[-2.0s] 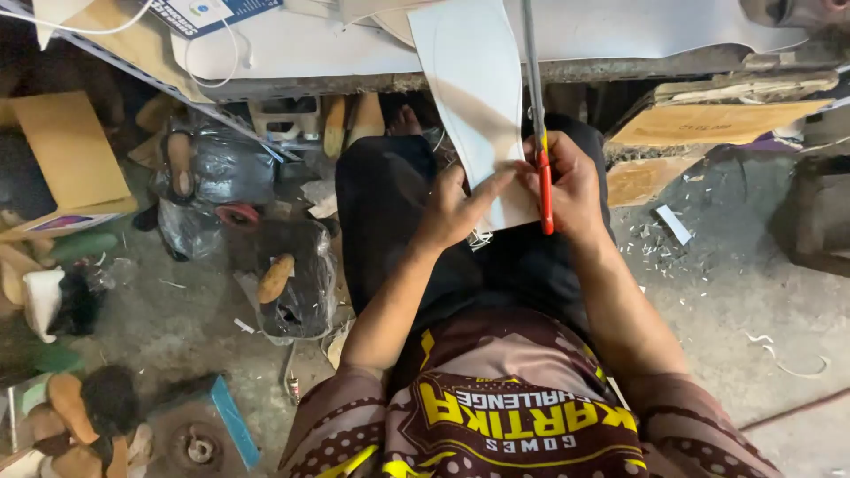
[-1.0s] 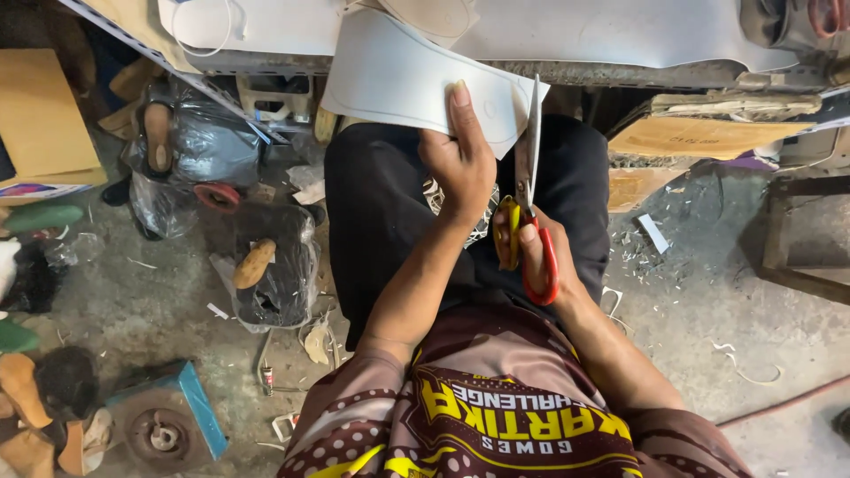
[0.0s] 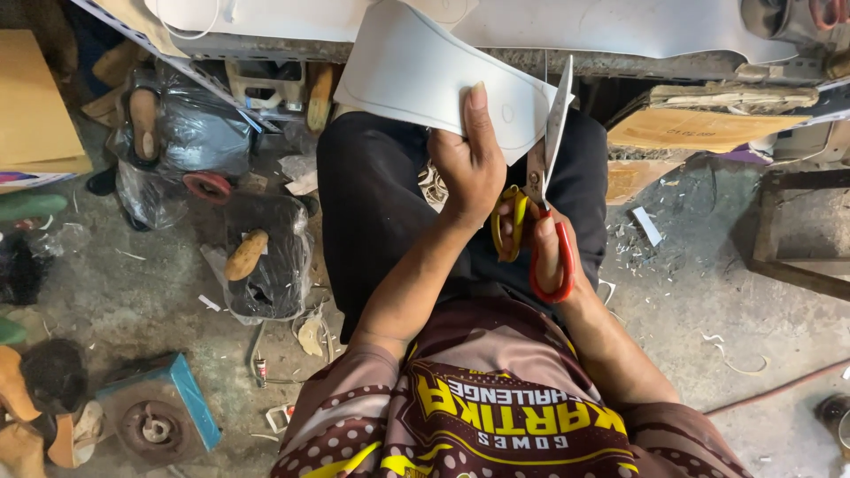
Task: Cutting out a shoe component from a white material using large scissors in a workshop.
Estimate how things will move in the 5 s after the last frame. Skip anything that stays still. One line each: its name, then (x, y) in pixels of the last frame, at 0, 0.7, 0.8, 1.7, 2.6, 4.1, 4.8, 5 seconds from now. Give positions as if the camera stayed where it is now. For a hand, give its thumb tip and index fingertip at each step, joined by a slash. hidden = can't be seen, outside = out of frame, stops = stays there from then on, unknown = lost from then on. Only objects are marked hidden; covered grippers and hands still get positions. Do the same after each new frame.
large scissors with red and yellow handles: (538, 183) (546, 200) (547, 202) (543, 212) (541, 211) (557, 226) (543, 170) (542, 170)
white sheet with traced insole outline: (445, 80) (460, 68) (459, 69) (467, 81) (493, 94) (486, 120) (491, 145) (493, 148)
left hand: (481, 98)/(494, 115) (491, 93)/(490, 110) (490, 92)/(490, 108) (492, 121)/(489, 141) (490, 111)/(480, 124) (496, 120)/(495, 120) (503, 138)/(503, 139) (506, 148)/(504, 130)
right hand: (547, 220)/(501, 211) (552, 229)/(518, 236) (554, 231)/(520, 238) (543, 243)/(524, 247) (545, 241)/(520, 249) (537, 260)/(548, 284) (533, 242)/(541, 257) (533, 244)/(540, 255)

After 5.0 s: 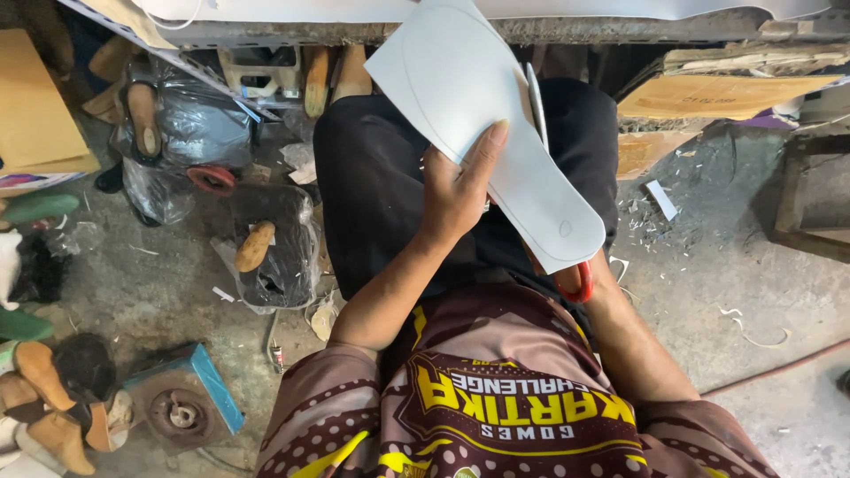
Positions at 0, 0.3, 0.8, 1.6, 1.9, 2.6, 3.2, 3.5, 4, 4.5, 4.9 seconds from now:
large scissors with red and yellow handles: (546, 151) (555, 172) (553, 189) (548, 191) (549, 179) (554, 182) (563, 189) (564, 192) (567, 198) (557, 178) (555, 181)
white sheet with traced insole outline: (489, 135) (498, 147) (492, 149) (478, 132) (497, 146) (491, 175) (486, 181) (473, 190) (454, 194) (486, 114) (441, 134)
left hand: (502, 135)/(500, 116) (512, 143)/(511, 123) (511, 146)/(509, 116) (479, 121)/(468, 106) (491, 127)/(489, 122) (506, 148)/(496, 160) (500, 155)/(472, 187) (488, 167)/(453, 198) (473, 176)/(443, 197) (495, 171)/(516, 151) (516, 127)/(526, 160)
right hand: (538, 229)/(545, 240) (538, 231)/(545, 234) (535, 226)/(547, 241) (540, 226)/(534, 245) (549, 219)/(542, 238) (555, 219)/(521, 220) (567, 223)/(544, 239) (566, 224)/(555, 250) (573, 231)/(559, 249) (559, 211)/(525, 223) (556, 221)/(522, 219)

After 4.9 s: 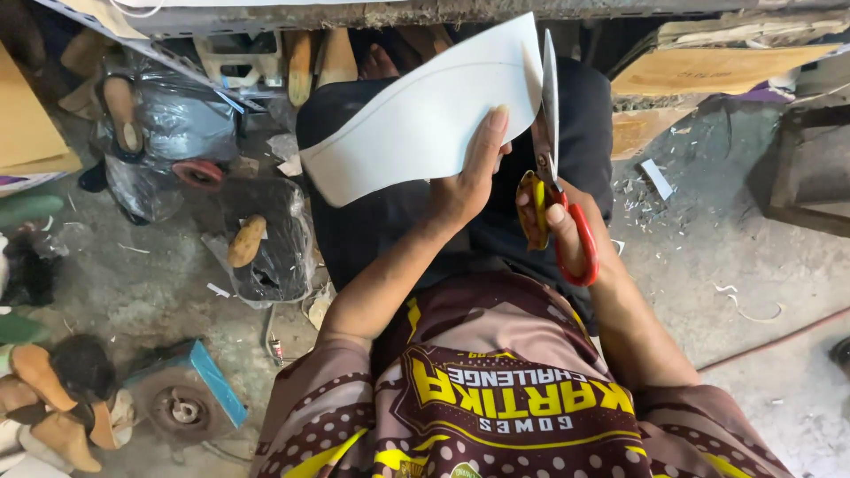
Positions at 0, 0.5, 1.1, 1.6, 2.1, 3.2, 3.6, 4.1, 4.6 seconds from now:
large scissors with red and yellow handles: (547, 165) (552, 170) (553, 179) (550, 183) (545, 186) (532, 188) (534, 184) (529, 173) (537, 166)
white sheet with traced insole outline: (428, 119) (423, 111) (418, 103) (424, 97) (433, 102) (461, 81) (466, 81) (477, 92) (491, 103)
left hand: (506, 110)/(517, 144) (498, 114)/(503, 134) (478, 135)/(483, 134) (472, 152)/(481, 138) (490, 166)/(492, 154) (407, 43)/(401, 13) (428, 44)/(433, 50) (461, 62)/(461, 44) (480, 83)/(473, 101)
right hand: (549, 207)/(515, 205) (560, 211)/(529, 218) (568, 221)/(545, 232) (567, 228)/(545, 240) (557, 220)/(542, 242) (538, 221)/(520, 235) (541, 211)/(524, 233) (536, 211)/(513, 219) (535, 199)/(539, 232)

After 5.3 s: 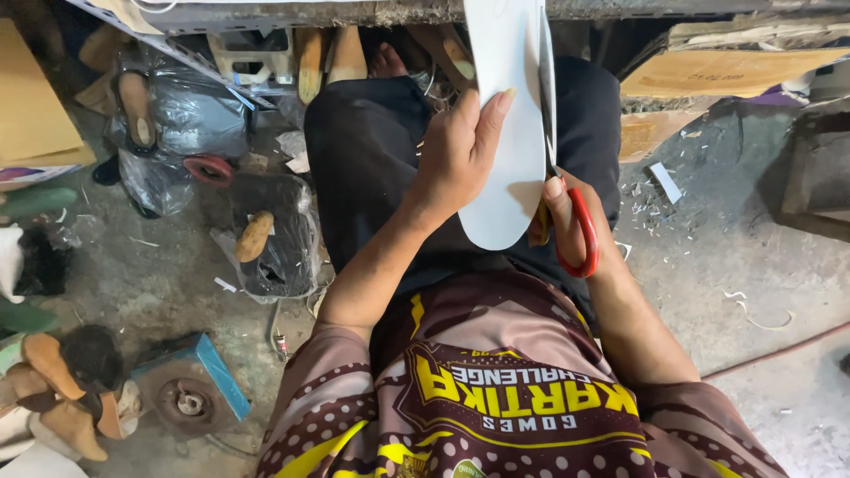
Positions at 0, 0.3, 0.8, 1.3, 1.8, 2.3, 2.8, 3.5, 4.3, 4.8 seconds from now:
large scissors with red and yellow handles: (552, 157) (553, 155) (555, 154) (554, 153) (560, 149) (564, 150) (572, 158) (583, 174) (588, 188) (594, 123)
white sheet with traced insole outline: (511, 117) (515, 112) (518, 119) (518, 115) (520, 124) (502, 147) (478, 160) (452, 179) (423, 190) (452, 212)
left hand: (505, 103)/(486, 127) (511, 101)/(479, 132) (514, 55)/(511, 60) (509, 57)/(508, 47) (524, 76)/(497, 108) (524, 101)/(481, 128) (512, 118)/(471, 132) (503, 143)/(472, 153) (479, 170)/(449, 177) (515, 185)/(479, 189)
right hand: (546, 179)/(536, 218) (543, 174)/(542, 216) (549, 179)/(532, 204) (550, 181)/(537, 215) (557, 172)/(546, 215) (577, 186)/(535, 197) (587, 196)/(559, 211) (597, 204)/(581, 224) (597, 220)/(628, 238) (545, 183)/(549, 175)

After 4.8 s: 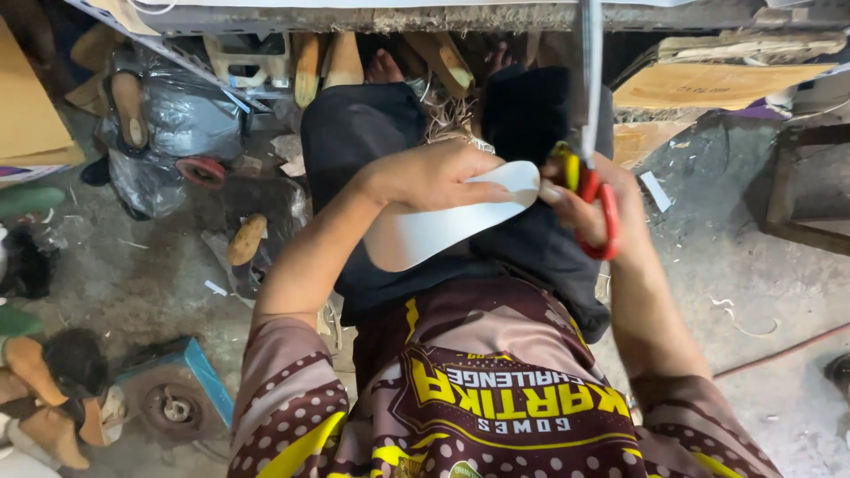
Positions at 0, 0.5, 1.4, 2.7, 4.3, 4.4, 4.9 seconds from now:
large scissors with red and yellow handles: (588, 133) (627, 115) (535, 186) (590, 135) (561, 176) (554, 179) (521, 129)
white sheet with traced insole outline: (449, 218) (497, 148) (460, 92) (496, 110) hidden hidden hidden
white sheet with traced insole outline: hidden hidden hidden hidden hidden outside (428, 23)
left hand: (511, 192)/(475, 196) (446, 108)/(439, 97) (496, 117)/(493, 136) (527, 156)/(504, 169) unknown
right hand: (540, 190)/(544, 182) (573, 154)/(583, 166) (539, 223)/(512, 225) (531, 180)/(542, 187) (542, 201)/(541, 218) (540, 203)/(538, 217) (494, 175)/(499, 174)

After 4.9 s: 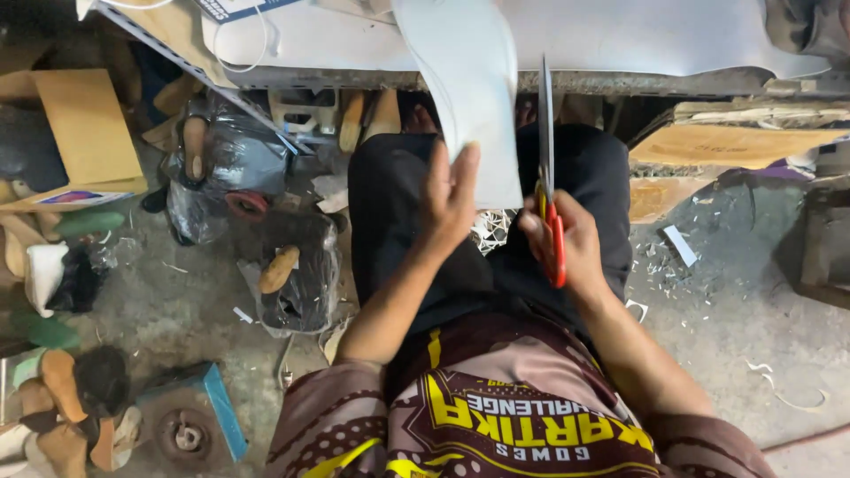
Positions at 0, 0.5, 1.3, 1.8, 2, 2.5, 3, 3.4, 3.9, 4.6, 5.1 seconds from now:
large scissors with red and yellow handles: (547, 179) (539, 222) (554, 207) (565, 203) (569, 205) (572, 209) (574, 222) (578, 231) (572, 238) (569, 236) (567, 229)
white sheet with traced insole outline: (471, 90) (433, 78) (463, 131) (477, 141) (478, 143) (476, 140) (465, 137) (454, 135) (447, 123) (460, 132) (469, 151)
left hand: (479, 138)/(469, 130) (462, 104)/(451, 88) (520, 139)/(507, 118) (529, 153)/(518, 123) (536, 155)/(532, 130) (532, 163)/(534, 147) (515, 169)/(520, 152) (508, 183)/(511, 149) (490, 154)/(482, 163) (500, 168)/(499, 148) (506, 181)/(506, 151)
right hand: (522, 218)/(526, 218) (539, 254)/(518, 249) (558, 234)/(523, 245) (573, 238)/(533, 242) (575, 242)/(535, 243) (583, 246)/(542, 250) (585, 255)/(559, 269) (586, 261)/(571, 273) (580, 270)/(566, 277) (572, 270)/(563, 275) (561, 259)/(567, 278)

